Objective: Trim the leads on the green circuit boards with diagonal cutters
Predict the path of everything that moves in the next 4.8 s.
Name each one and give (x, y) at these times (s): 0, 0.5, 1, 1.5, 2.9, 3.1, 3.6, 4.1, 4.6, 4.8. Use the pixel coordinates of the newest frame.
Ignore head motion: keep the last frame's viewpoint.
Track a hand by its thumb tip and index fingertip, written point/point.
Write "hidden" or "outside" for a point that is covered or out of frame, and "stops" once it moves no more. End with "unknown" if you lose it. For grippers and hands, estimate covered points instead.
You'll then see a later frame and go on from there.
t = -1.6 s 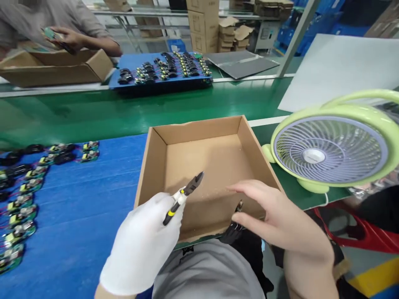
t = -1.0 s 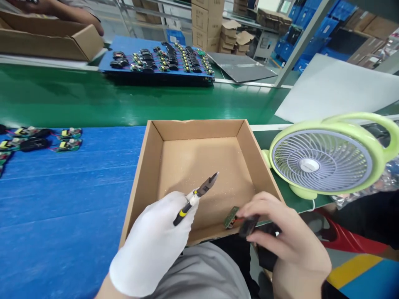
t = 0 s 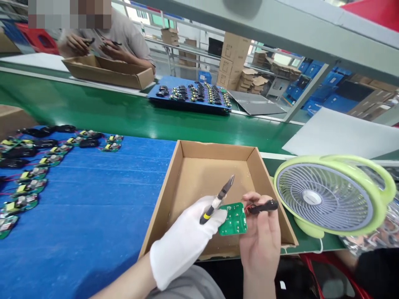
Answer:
diagonal cutters with black and yellow handles: (219, 199) (211, 196) (220, 214) (222, 222) (227, 224) (227, 224) (225, 222) (225, 220) (225, 218) (227, 221)
green circuit board with wired black part: (233, 218) (226, 216) (254, 222) (248, 220) (249, 223) (250, 225) (249, 223) stops
left hand: (231, 208)/(226, 214) (224, 202)/(222, 208) (205, 214)/(209, 224) (204, 222)/(209, 230) (202, 222)/(210, 230) (198, 226)/(207, 232) (199, 226)/(201, 236) (199, 224)/(202, 232) (201, 219)/(206, 228) (201, 221)/(209, 230)
right hand: (262, 205)/(256, 205) (226, 226)/(243, 206) (262, 221)/(266, 203) (254, 220)/(260, 202) (256, 219)/(260, 204) (255, 221)/(258, 204) (254, 217)/(256, 205) (252, 218)/(256, 206) stops

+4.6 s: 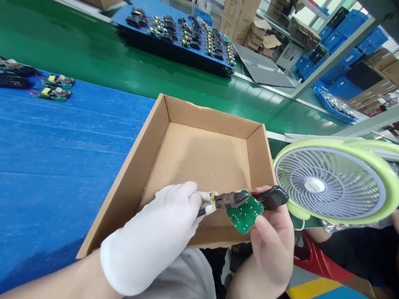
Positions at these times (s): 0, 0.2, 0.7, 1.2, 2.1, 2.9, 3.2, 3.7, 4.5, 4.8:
green circuit board with wired black part: (245, 213) (246, 212) (246, 212) (246, 212) (244, 211) (244, 214) (247, 213) (259, 212) (257, 219) (256, 219)
left hand: (185, 202)/(192, 212) (186, 205)/(195, 214) (183, 206)/(195, 214) (183, 209)/(194, 215) (181, 202)/(185, 220) (190, 202)/(197, 212) (190, 201)/(196, 208) (192, 201)/(201, 205) (186, 204)/(199, 211) (183, 206)/(197, 214)
right hand: (251, 208)/(257, 193) (251, 207)/(257, 194) (251, 208)/(258, 194) (253, 207)/(260, 194) (249, 207)/(257, 193) (252, 204)/(254, 193) (262, 202)/(259, 192) (279, 201)/(268, 192) (275, 205)/(264, 194) (274, 205)/(264, 194)

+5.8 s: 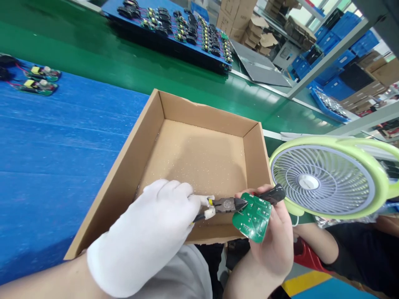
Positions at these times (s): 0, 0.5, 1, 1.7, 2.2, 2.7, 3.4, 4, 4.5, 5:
green circuit board with wired black part: (252, 217) (252, 215) (253, 216) (254, 220) (258, 223) (258, 222) (257, 223) (258, 224) (259, 226) (256, 227)
left hand: (178, 203)/(188, 216) (179, 199)/(186, 212) (179, 199)/(192, 209) (176, 203)/(193, 208) (176, 206)/(193, 211) (179, 206)/(194, 215) (178, 207)/(190, 218) (173, 206)/(186, 217) stops
right hand: (268, 199)/(261, 192) (268, 200)/(263, 193) (269, 201)/(263, 193) (268, 201)/(258, 195) (269, 202)/(259, 199) (268, 201)/(258, 200) (267, 201)/(257, 200) (266, 202)/(259, 203) (269, 206)/(259, 205) (268, 208)/(258, 205)

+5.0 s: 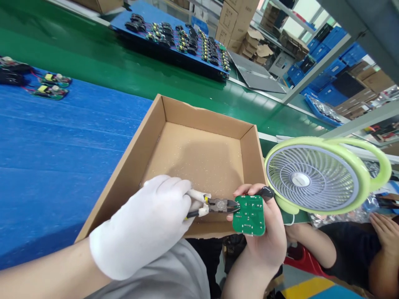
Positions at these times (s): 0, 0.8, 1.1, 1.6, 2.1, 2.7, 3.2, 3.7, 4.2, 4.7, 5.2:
diagonal cutters with black and yellow handles: (208, 204) (204, 193) (208, 202) (208, 204) (208, 207) (205, 193) (205, 176) (209, 170) (213, 162) (212, 178) (206, 191)
green circuit board with wired black part: (249, 215) (246, 206) (239, 203) (233, 200) (233, 200) (230, 193) (235, 189) (239, 178) (241, 182) (241, 187) (236, 185)
left hand: (177, 201)/(185, 211) (180, 186)/(183, 204) (177, 197)/(188, 207) (174, 202)/(187, 208) (174, 198)/(183, 214) (186, 188)/(182, 204) (198, 184)/(188, 182) unknown
right hand: (259, 198)/(251, 195) (262, 195)/(255, 190) (250, 199)/(250, 191) (243, 206)/(249, 198) (243, 206)/(247, 200) (240, 196)/(246, 193) (248, 190)/(247, 182) (269, 164)/(256, 152) (270, 165)/(258, 153) (252, 192)/(251, 179) (242, 194)/(251, 183)

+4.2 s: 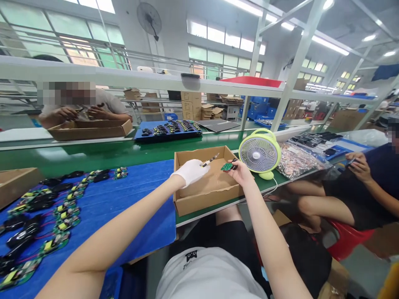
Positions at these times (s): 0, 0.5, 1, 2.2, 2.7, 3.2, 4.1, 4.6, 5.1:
diagonal cutters with black and yellow handles: (209, 161) (213, 173) (213, 180) (214, 181) (216, 183) (216, 183) (213, 176) stops
green circuit board with wired black part: (227, 167) (225, 164) (222, 164) (220, 164) (219, 164) (219, 165) (225, 165) (226, 164) (229, 168)
left hand: (211, 173)/(205, 171) (205, 175)/(205, 179) (202, 182)/(205, 184) (200, 180)/(203, 189) (199, 186)/(203, 192) (197, 184)/(201, 193) (202, 178)/(204, 182) stops
right hand: (231, 151)/(227, 151) (228, 161)/(228, 161) (226, 166)/(227, 160) (224, 163)/(224, 161) (223, 164)/(224, 161) (225, 165)/(224, 161) (230, 158)/(228, 158) (230, 157)/(228, 158) (233, 161)/(230, 162)

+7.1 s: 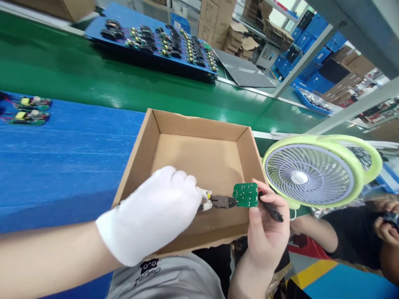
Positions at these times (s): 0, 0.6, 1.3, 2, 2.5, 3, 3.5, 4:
diagonal cutters with black and yellow handles: (211, 201) (215, 202) (215, 202) (215, 204) (213, 205) (215, 205) (216, 207) (215, 203)
green circuit board with wired black part: (245, 195) (250, 198) (253, 201) stops
left hand: (182, 192)/(185, 209) (190, 193)/(192, 207) (194, 193)/(191, 209) (193, 194)/(190, 209) (189, 193)/(187, 212) (199, 192)/(193, 207) (204, 193)/(193, 209) (191, 193)/(188, 212)
right hand: (251, 202)/(261, 199) (255, 206)/(263, 205) (258, 211)/(266, 211) (258, 211)/(265, 212) (256, 211)/(263, 214) (258, 214)/(265, 216) (260, 214)/(268, 218) (257, 214)/(264, 220)

